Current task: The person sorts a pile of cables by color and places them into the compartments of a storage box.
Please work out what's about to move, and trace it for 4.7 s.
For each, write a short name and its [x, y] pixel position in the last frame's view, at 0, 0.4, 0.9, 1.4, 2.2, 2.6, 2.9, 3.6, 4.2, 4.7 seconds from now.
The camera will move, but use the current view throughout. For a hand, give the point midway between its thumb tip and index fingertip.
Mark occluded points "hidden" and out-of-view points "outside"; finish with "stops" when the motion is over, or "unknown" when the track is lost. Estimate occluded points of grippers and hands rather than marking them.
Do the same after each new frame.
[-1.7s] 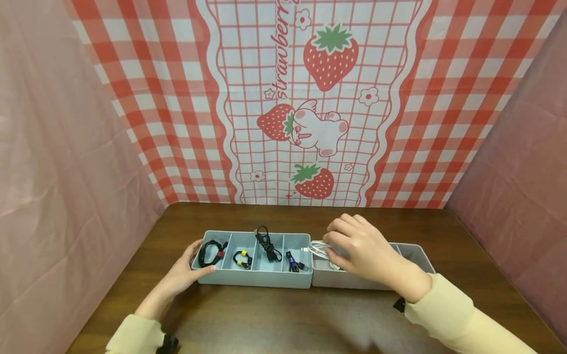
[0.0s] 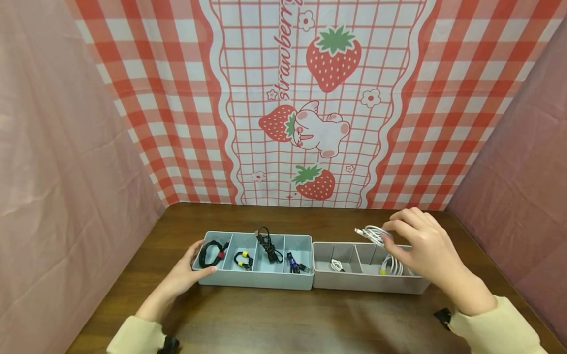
coiled white cable: [376, 235] [389, 231] [399, 233] [408, 234] [413, 247] [414, 255] [414, 257] [414, 261] stops
right hand: [387, 231] [401, 228] [413, 230] [420, 232] [422, 246] [424, 253] [424, 256] [423, 259] [419, 260] [418, 259]

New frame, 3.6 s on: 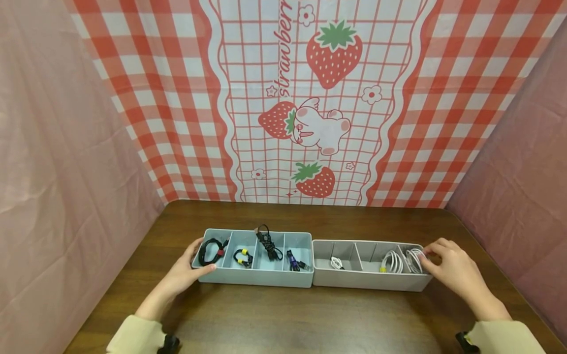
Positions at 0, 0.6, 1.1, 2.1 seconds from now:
right hand: [424, 257] [419, 258] [418, 257] [425, 245]

